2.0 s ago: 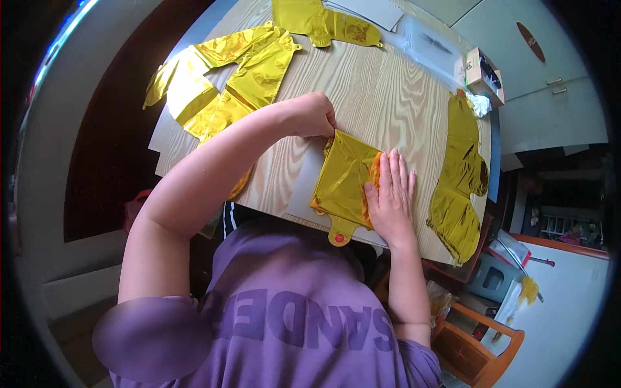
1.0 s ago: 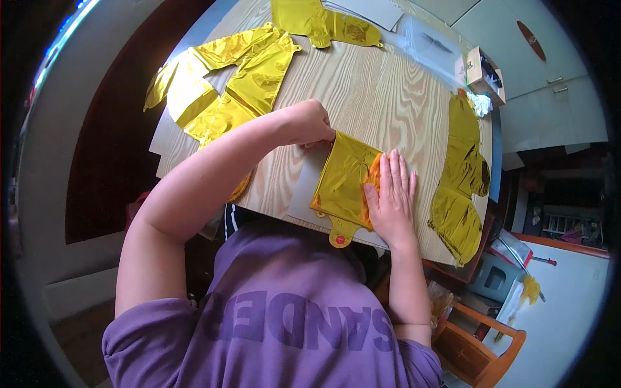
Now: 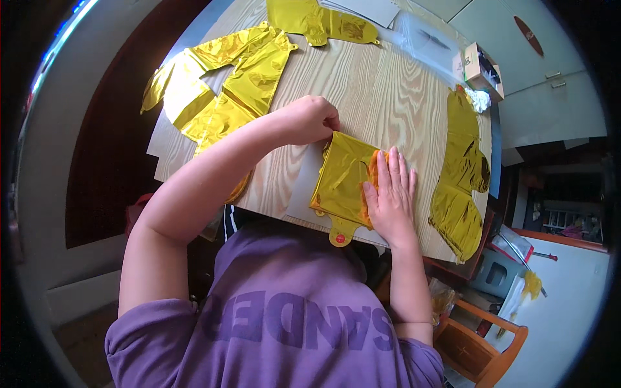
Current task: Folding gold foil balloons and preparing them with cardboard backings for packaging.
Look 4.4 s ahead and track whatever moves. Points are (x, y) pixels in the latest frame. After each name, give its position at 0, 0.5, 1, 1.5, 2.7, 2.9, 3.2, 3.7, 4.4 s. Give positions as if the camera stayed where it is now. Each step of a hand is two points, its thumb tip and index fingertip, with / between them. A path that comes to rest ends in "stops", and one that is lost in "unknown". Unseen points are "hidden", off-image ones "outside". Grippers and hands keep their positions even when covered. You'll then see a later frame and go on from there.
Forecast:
left hand: (329, 133)/(332, 129) (332, 133)/(324, 135) (331, 142)/(320, 140) (328, 145)/(318, 151) (328, 144)/(311, 142) (326, 147)/(312, 138) (358, 196)/(358, 147) (348, 197)/(339, 141) (336, 189)/(341, 134)

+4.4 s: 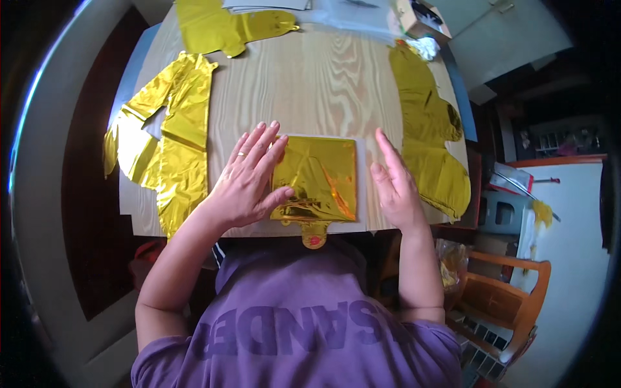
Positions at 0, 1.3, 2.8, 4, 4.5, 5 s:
folded gold foil balloon: (314, 179) (317, 170) (319, 174) (316, 160) (323, 123) (323, 123)
white cardboard backing: (310, 183) (306, 177) (311, 181) (310, 168) (317, 129) (317, 129)
left hand: (293, 191)/(282, 135) (308, 191)/(312, 151) (291, 199)/(311, 178) (277, 219)/(270, 161) (269, 260)/(277, 255) (278, 223)/(275, 218)
right hand: (375, 164)/(380, 133) (354, 214)/(358, 196) (346, 161)/(347, 132) (344, 212)/(354, 177) (347, 246)/(352, 249) (305, 226)/(308, 223)

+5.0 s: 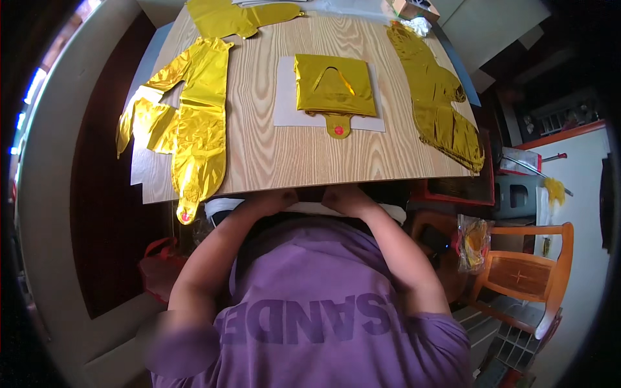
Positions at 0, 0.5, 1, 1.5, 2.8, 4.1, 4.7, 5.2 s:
white ribbon: hidden hidden hidden hidden (304, 232) (251, 201) (277, 190) (317, 232)
left hand: (296, 201)/(292, 199) (298, 195)/(293, 178) (295, 198)/(294, 189) (299, 204)/(300, 200) (298, 263)/(302, 257) (247, 201)/(251, 199) (275, 198)/(279, 188) (305, 236)/(311, 235)
right hand: (324, 203)/(327, 201) (325, 200)/(325, 198) (320, 203)/(318, 201) (318, 204)/(317, 200) (306, 205)/(311, 197) (293, 239)/(302, 235) (305, 233)/(310, 227) (314, 195)/(323, 191)

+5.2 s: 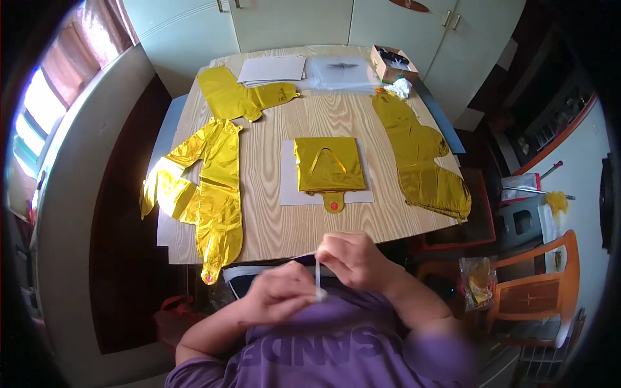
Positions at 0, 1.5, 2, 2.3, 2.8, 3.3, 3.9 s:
white ribbon: (319, 289) (318, 278) (319, 266) (319, 261) (304, 237) (309, 242) (320, 260)
left hand: (310, 293)/(315, 291) (302, 270)/(307, 269) (314, 272)/(319, 268) (314, 265)/(318, 264) (303, 245)/(310, 247) (305, 242)/(313, 241) (322, 268)/(323, 268)
right hand: (316, 261)/(324, 258) (308, 281)/(313, 278) (314, 262)/(319, 257) (316, 254)/(322, 250) (306, 267)/(317, 263) (312, 257)/(315, 255) (339, 252)/(343, 247)

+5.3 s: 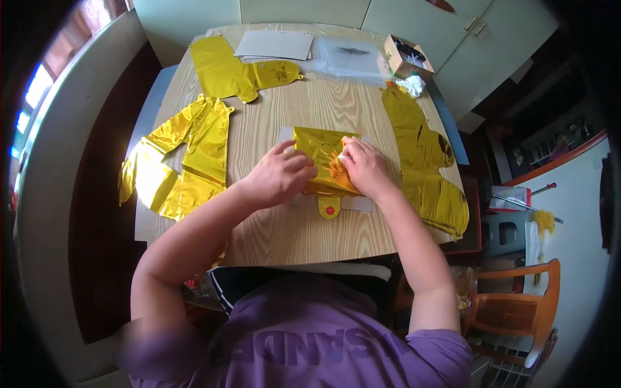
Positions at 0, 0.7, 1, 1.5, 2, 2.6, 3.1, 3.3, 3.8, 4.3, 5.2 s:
folded gold foil balloon: (326, 162) (328, 162) (331, 166) (334, 182) (333, 207) (332, 189) (332, 185) (333, 182) (337, 204) (331, 193) (326, 189)
white cardboard backing: (323, 169) (323, 169) (323, 169) (323, 169) (323, 169) (323, 169) (323, 169) (323, 169) (323, 169) (327, 183) (332, 187)
white ribbon: (343, 157) (329, 215) (329, 215) (329, 215) (329, 215) (329, 215) hidden hidden hidden hidden hidden
left hand: (303, 180)/(314, 170) (305, 156)/(313, 148) (305, 179)/(319, 155) (303, 189)/(314, 162) (301, 198)/(311, 184) (304, 182)/(307, 178) (310, 174)/(312, 171) (307, 175)/(312, 169) (303, 201)/(324, 188) (279, 215)/(290, 142) (290, 166)/(286, 150)
right hand: (343, 155)/(348, 152) (347, 196)/(349, 180) (335, 214)/(342, 185) (344, 233)/(344, 203) (347, 258)/(341, 246) (349, 212)/(352, 199) (341, 212)/(347, 203) (316, 213)/(318, 186) (322, 257)/(324, 234) (337, 183)/(346, 153) (386, 160)/(383, 143)

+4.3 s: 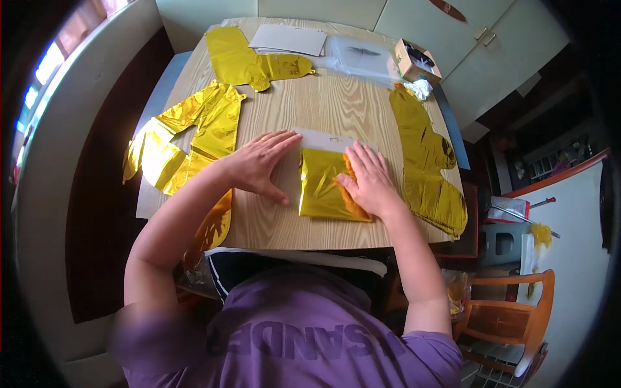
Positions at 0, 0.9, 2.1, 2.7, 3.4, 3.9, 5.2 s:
left hand: (283, 202)/(298, 132) (296, 156)/(294, 140) (308, 153)/(307, 147) (291, 150)/(293, 145) (297, 155)/(297, 158) (297, 155)/(294, 161) (296, 153)/(298, 144)
right hand: (341, 175)/(351, 147) (390, 156)/(388, 140) (346, 175)/(352, 144) (343, 173)/(350, 141) (320, 174)/(322, 141) unknown

